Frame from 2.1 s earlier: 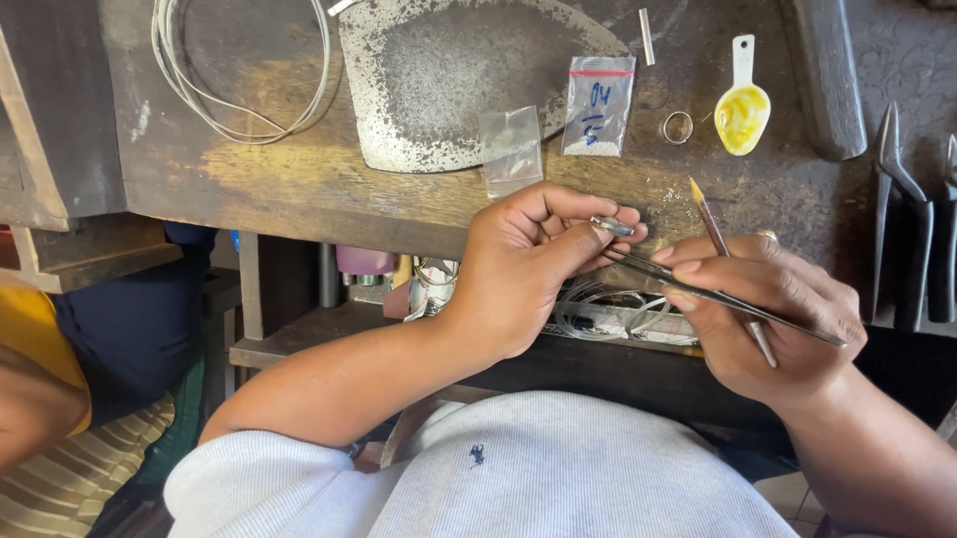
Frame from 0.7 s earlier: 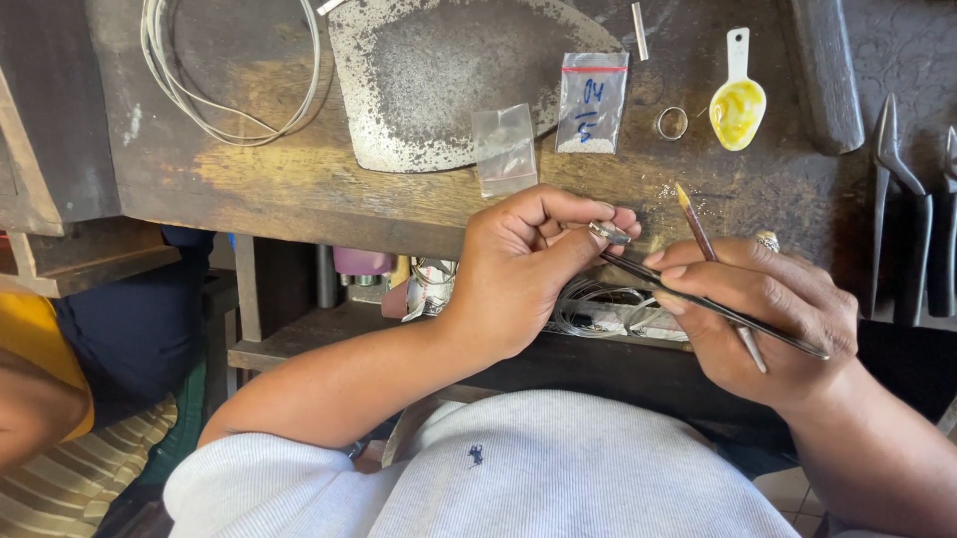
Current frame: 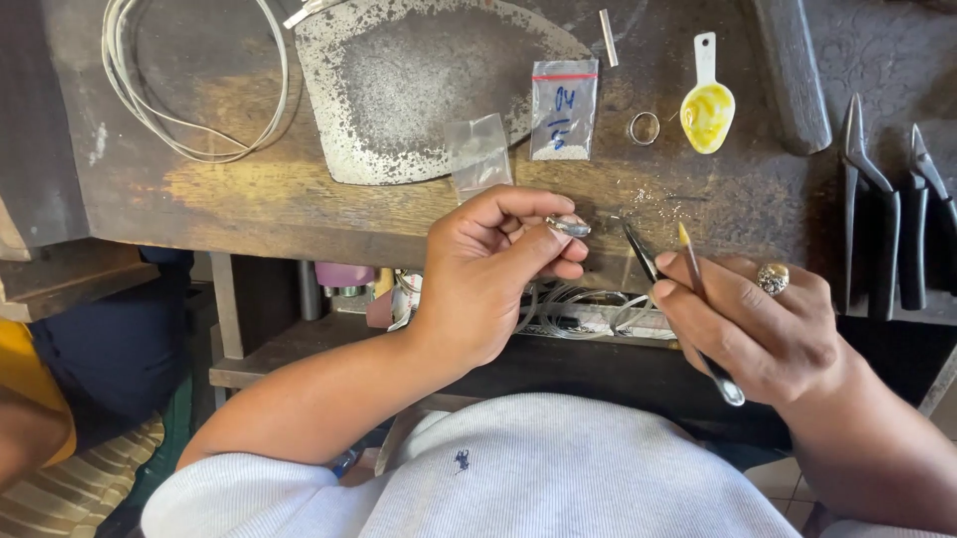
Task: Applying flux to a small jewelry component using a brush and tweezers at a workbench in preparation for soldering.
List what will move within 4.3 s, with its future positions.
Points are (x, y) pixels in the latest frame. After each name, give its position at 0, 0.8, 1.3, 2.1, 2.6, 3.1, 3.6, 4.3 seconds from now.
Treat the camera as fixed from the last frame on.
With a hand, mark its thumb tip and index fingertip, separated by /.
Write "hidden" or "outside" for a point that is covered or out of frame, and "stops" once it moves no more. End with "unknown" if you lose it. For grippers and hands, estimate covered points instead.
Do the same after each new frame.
small silver ring workpiece: (570, 227) (582, 239) (582, 240) (582, 240) (583, 240) (583, 240) (582, 238) (586, 248)
long dark metal tweezers: (682, 314) (751, 240) (729, 291) (753, 239) (755, 242) (775, 279) (764, 281) (767, 296)
thin brown flux brush: (697, 284) (766, 223) (745, 263) (767, 225) (767, 228) (791, 256) (787, 262) (790, 274)
left hand: (563, 229)/(567, 211) (576, 242)/(582, 221) (577, 244)/(583, 223) (576, 243)/(581, 222) (577, 244)/(583, 224) (580, 242)/(585, 224) (580, 240)/(588, 222) (581, 245)/(590, 236)
right hand: (666, 281)/(669, 292) (711, 239)/(717, 225) (690, 256)/(703, 263) (704, 224)/(715, 217) (705, 226)/(715, 219) (735, 282)/(740, 262) (727, 287)/(742, 258) (719, 279)/(731, 281)

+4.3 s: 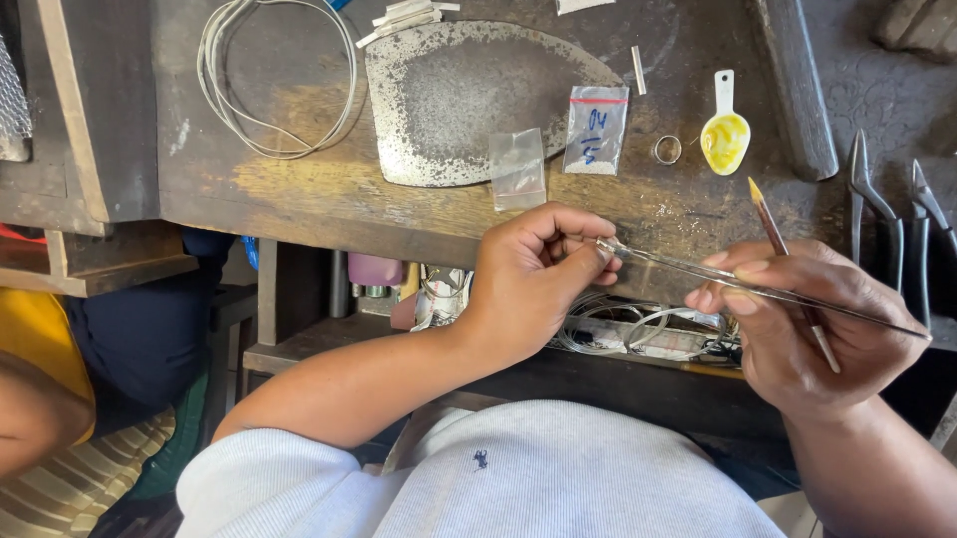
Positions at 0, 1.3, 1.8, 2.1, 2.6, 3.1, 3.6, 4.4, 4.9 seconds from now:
small silver ring workpiece: (607, 248) (608, 242) (607, 241) (604, 237) (601, 233) (601, 233) (594, 229) (597, 221) (611, 227)
long dark metal tweezers: (772, 293) (766, 297) (771, 302) (796, 272) (765, 275) (756, 274) (771, 246) (777, 239) (757, 243)
thin brown flux brush: (792, 273) (781, 276) (795, 280) (814, 256) (785, 253) (777, 254) (778, 233) (789, 226) (775, 244)
left hand: (603, 246)/(612, 237) (604, 246)/(613, 231) (604, 244)/(612, 229) (604, 243)/(608, 227) (599, 237)/(604, 222) (599, 237)/(604, 222) (593, 234)/(598, 215) (594, 226)/(599, 204) (605, 238)/(608, 218)
right hand: (729, 277)/(739, 279) (719, 278)/(729, 281) (724, 290)/(749, 284) (759, 277)/(769, 254) (727, 282)/(750, 255) (721, 279)/(742, 260) (726, 243)/(738, 231) (731, 233)/(745, 223) (728, 247)/(728, 228)

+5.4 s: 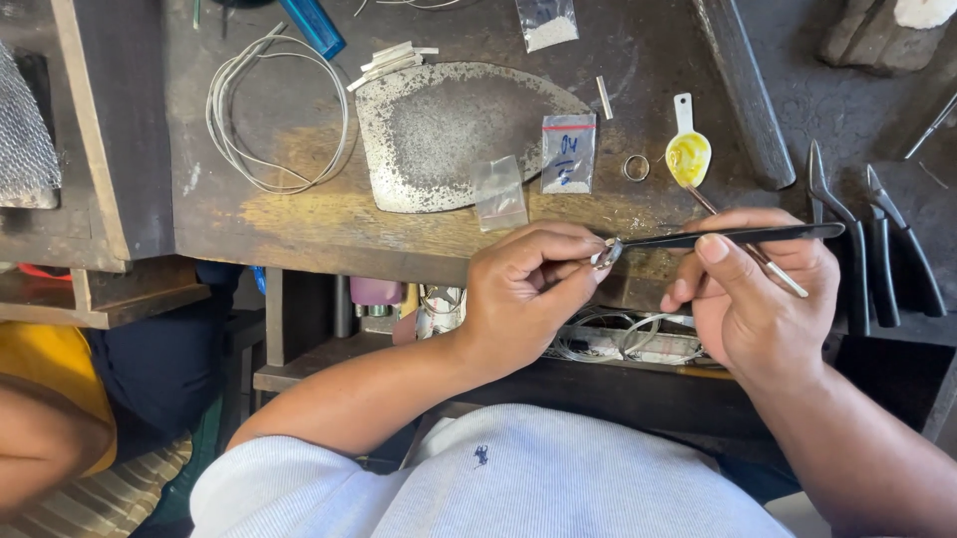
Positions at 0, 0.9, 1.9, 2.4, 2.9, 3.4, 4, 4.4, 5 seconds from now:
small silver ring workpiece: (607, 256) (602, 269) (553, 236) (581, 241) (577, 243) (592, 240) stops
long dark metal tweezers: (730, 236) (723, 239) (829, 232) (881, 178) (885, 176) stops
thin brown flux brush: (743, 241) (733, 236) (868, 230) (912, 279) (889, 263) (857, 240) (786, 161) stops
left hand: (600, 265)/(600, 254) (597, 269)/(606, 244) (564, 241)/(575, 240) (574, 235)/(582, 226) (572, 233)/(579, 223) (586, 229)/(595, 220) stops
right hand: (704, 241)/(698, 239) (698, 249)/(694, 240) (849, 239)/(821, 220) (876, 210)/(877, 211) unknown

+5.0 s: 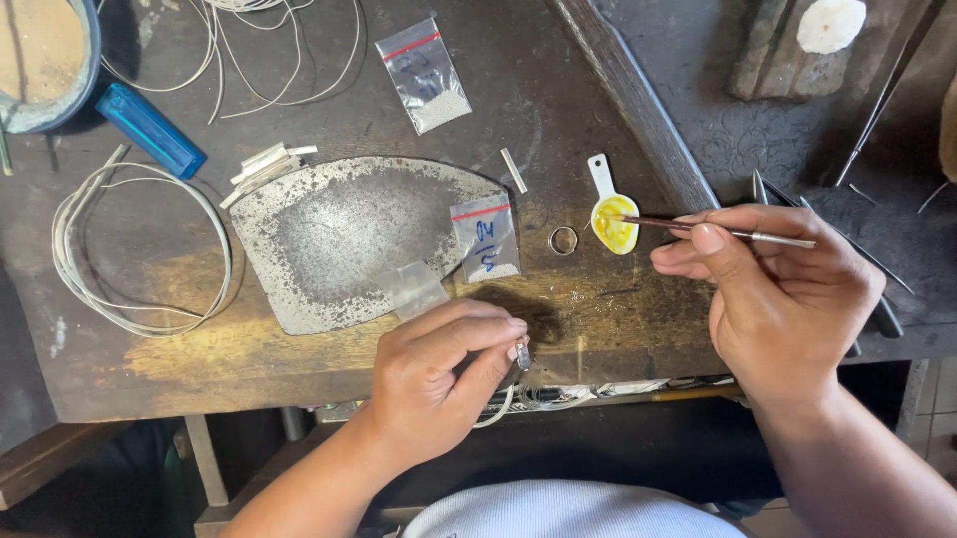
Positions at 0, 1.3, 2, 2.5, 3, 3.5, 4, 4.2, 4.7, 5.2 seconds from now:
thin brown flux brush: (715, 230) (632, 342) (631, 342) (632, 343) (696, 303) (710, 240) (709, 242) (710, 246) (725, 246) (654, 342)
right hand: (697, 221)/(706, 221) (641, 355)/(641, 328) (641, 358)/(640, 328) (643, 356)/(641, 328) (708, 314)/(704, 294) (707, 239)/(707, 231) (707, 239)/(706, 233) (706, 243)/(711, 235) (727, 243)/(723, 238) (676, 355)/(667, 328)

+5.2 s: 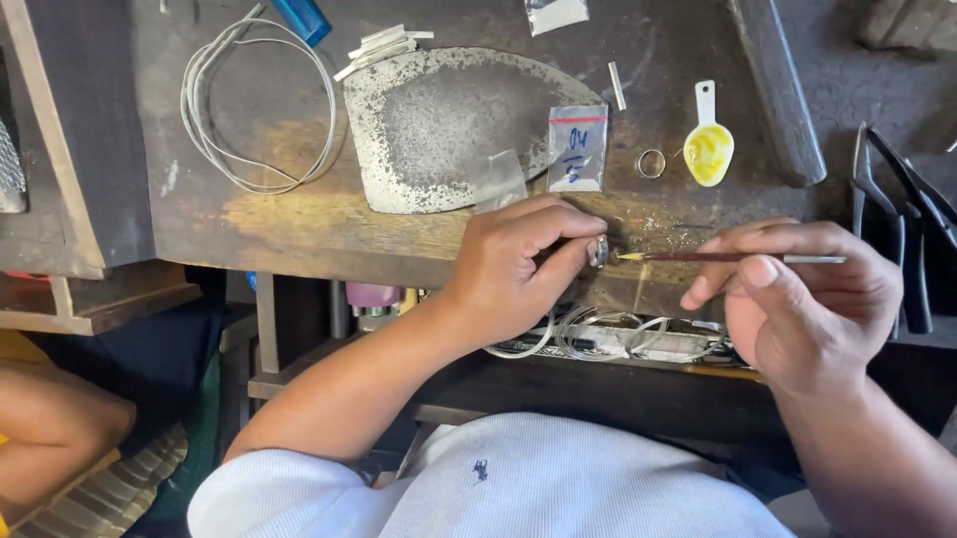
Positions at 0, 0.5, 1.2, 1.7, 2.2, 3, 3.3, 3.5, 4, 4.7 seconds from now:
thin brown flux brush: (730, 257) (712, 258) (716, 256) (715, 259) (735, 255) (819, 175) (810, 175) (804, 175) (720, 254) (709, 254)
right hand: (751, 270)/(746, 246) (724, 270)/(719, 249) (725, 267)/(721, 248) (726, 268)/(722, 249) (751, 261)/(748, 241) (819, 173)/(817, 163) (809, 174)/(814, 159) (811, 173)/(815, 163) (739, 265)/(727, 242) (723, 264)/(713, 243)

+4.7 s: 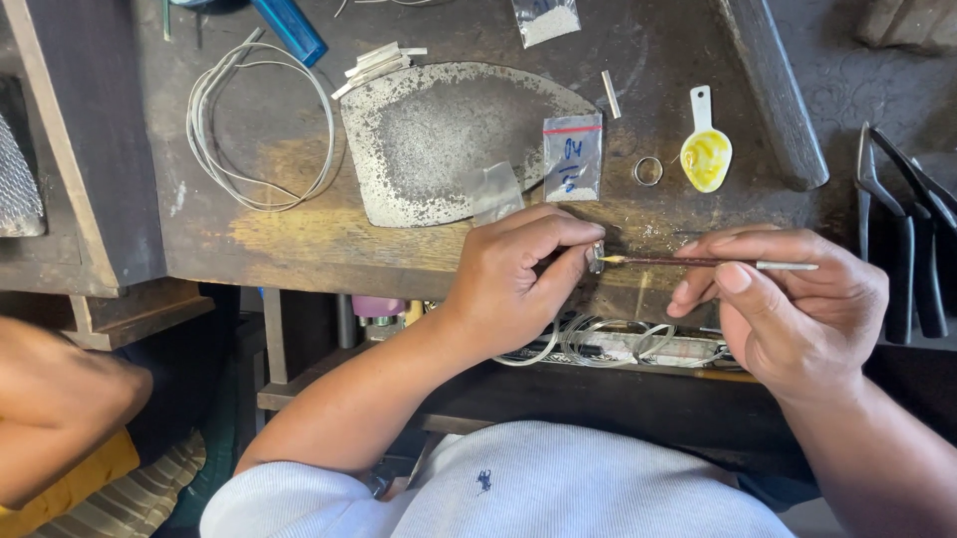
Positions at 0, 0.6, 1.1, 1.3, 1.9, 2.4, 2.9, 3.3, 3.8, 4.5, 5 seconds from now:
small silver ring workpiece: (597, 257) (592, 264) (584, 265) stops
thin brown flux brush: (709, 263) (794, 239) (814, 232) (803, 234) (768, 239) (762, 241) (764, 243) (755, 244) stops
left hand: (590, 244)/(599, 235) (585, 248)/(598, 242) (576, 248)/(591, 244) stops
right hand: (723, 274)/(713, 251) (817, 238)/(798, 231) (830, 236)/(832, 218) (823, 237)/(821, 226) (784, 228)/(772, 226) (774, 233)/(762, 228) (774, 233)/(750, 251) (763, 237)/(749, 251) (768, 234)/(753, 237) (761, 234)/(754, 229) (765, 234)/(749, 235)

